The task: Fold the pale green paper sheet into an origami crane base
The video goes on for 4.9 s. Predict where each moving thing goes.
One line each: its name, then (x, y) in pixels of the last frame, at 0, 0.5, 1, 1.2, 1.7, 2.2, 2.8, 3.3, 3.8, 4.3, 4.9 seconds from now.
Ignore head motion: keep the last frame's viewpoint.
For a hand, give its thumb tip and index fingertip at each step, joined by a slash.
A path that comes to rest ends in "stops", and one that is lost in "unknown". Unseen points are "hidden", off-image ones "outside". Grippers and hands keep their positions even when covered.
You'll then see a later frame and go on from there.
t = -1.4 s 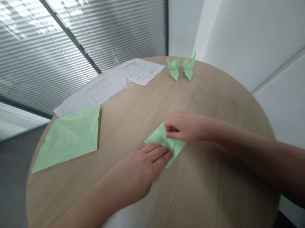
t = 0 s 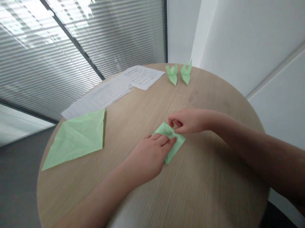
folded pale green origami paper: (167, 139) (168, 139) (167, 139) (167, 140) (162, 138) (158, 143) stops
left hand: (164, 154)/(176, 140) (162, 152)/(176, 146) (156, 159)/(171, 166) (152, 156)/(167, 164) (158, 152)/(163, 149) (149, 142)/(157, 138) (155, 143)/(157, 145) (155, 142)/(158, 139) (153, 142)/(156, 142) (151, 142)/(154, 144) (153, 143)/(154, 144)
right hand: (177, 130)/(174, 129) (178, 130)/(174, 129) (178, 131)/(174, 129) (177, 131)/(174, 129) (164, 125)/(166, 126) (168, 139)/(166, 138) (170, 137)/(171, 141) (171, 138)/(167, 138) (170, 134)/(167, 137) stops

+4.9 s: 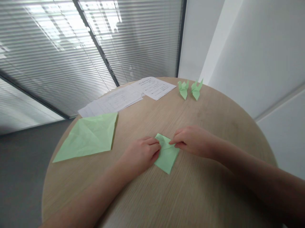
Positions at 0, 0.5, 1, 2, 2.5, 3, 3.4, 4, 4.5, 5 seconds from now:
folded pale green origami paper: (165, 153) (165, 153) (166, 153) (163, 151) (171, 144) (168, 140) (164, 140) (165, 141) (164, 141) (166, 142)
left hand: (160, 152)/(160, 153) (159, 151)/(160, 154) (160, 152)/(158, 156) (158, 152)/(163, 137) (162, 153)/(165, 150) (161, 157)/(165, 157) (165, 170)/(170, 174) (153, 149)/(161, 145) (152, 147)/(159, 144) (158, 153)/(160, 150)
right hand: (177, 145)/(171, 147) (179, 145)/(181, 151) (187, 144)/(191, 150) (177, 163)/(175, 165) (176, 143)/(177, 140) (179, 139)/(175, 135) (169, 142)/(168, 140) (174, 140)/(167, 146) (169, 152)/(166, 149) (175, 148)/(168, 150)

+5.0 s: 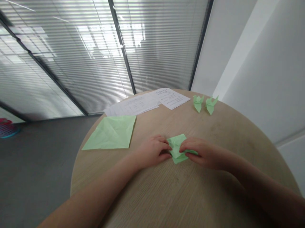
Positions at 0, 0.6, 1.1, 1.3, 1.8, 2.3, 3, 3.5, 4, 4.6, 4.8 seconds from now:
left hand: (171, 157)/(173, 155) (174, 152)/(174, 155) (171, 155)/(176, 158) (171, 157)/(174, 161) (171, 158)/(176, 160) (170, 158)/(178, 156) (171, 157)/(178, 158) (172, 158)/(181, 157) (175, 161)/(184, 159) (174, 162)/(176, 162) (173, 163)/(173, 163)
right hand: (188, 155)/(181, 156) (183, 156)/(181, 155) (182, 152)/(186, 156) (181, 150)/(187, 155) (179, 150)/(181, 150) (180, 150)/(180, 151) (183, 152)/(177, 151) (191, 153)/(187, 152) unknown

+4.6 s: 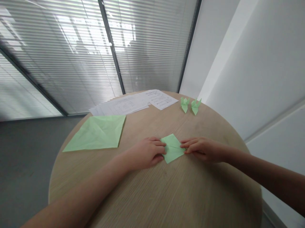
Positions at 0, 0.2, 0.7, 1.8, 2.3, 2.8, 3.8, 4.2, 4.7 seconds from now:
folded pale green origami paper: (171, 148) (171, 147) hidden (165, 144) (164, 141) (166, 147) (170, 134) (168, 134) (170, 136)
right hand: (192, 154)/(184, 158) (192, 154)/(185, 157) (190, 147)/(185, 146) (171, 142)/(167, 132) (169, 141)/(165, 132) (171, 143)/(171, 139) (178, 131)/(182, 133) (174, 132)/(175, 120) (172, 133)/(169, 135)

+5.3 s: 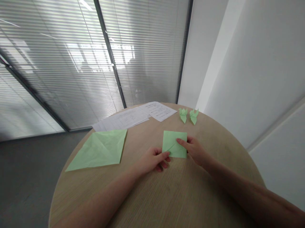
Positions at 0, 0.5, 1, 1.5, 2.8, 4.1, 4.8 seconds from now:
folded pale green origami paper: (174, 144) (174, 144) (176, 141) (175, 142) (170, 155) (171, 150) (171, 155)
left hand: (172, 153)/(169, 161) (168, 152)/(167, 161) (168, 151)/(167, 158) (166, 153)/(164, 157) (162, 146)/(164, 144) (161, 146)/(163, 138) (161, 147)/(164, 147)
right hand: (176, 140)/(175, 144) (176, 141)/(174, 143) (178, 138)/(176, 139) (177, 139)/(176, 141) (172, 153)/(169, 149) (175, 144)/(175, 139) (174, 147)/(172, 142)

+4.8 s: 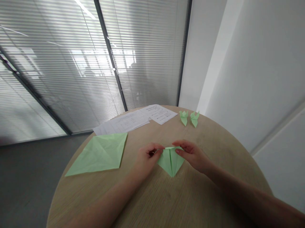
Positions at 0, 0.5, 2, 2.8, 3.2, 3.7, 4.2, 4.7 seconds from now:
folded pale green origami paper: (171, 159) (172, 159) (170, 165) (170, 161) (168, 160) (169, 162) (170, 162) (170, 165)
left hand: (162, 150)/(165, 150) (166, 151)/(168, 148) (167, 154)/(164, 160) (164, 150)/(163, 158) (162, 149)/(161, 156) (163, 150)/(161, 156) (162, 151)/(162, 158) (162, 153)/(158, 160)
right hand: (175, 151)/(172, 145) (176, 150)/(173, 152) (170, 156)/(178, 165) (174, 150)/(177, 161) (174, 150)/(175, 159) (176, 154)/(177, 160) stops

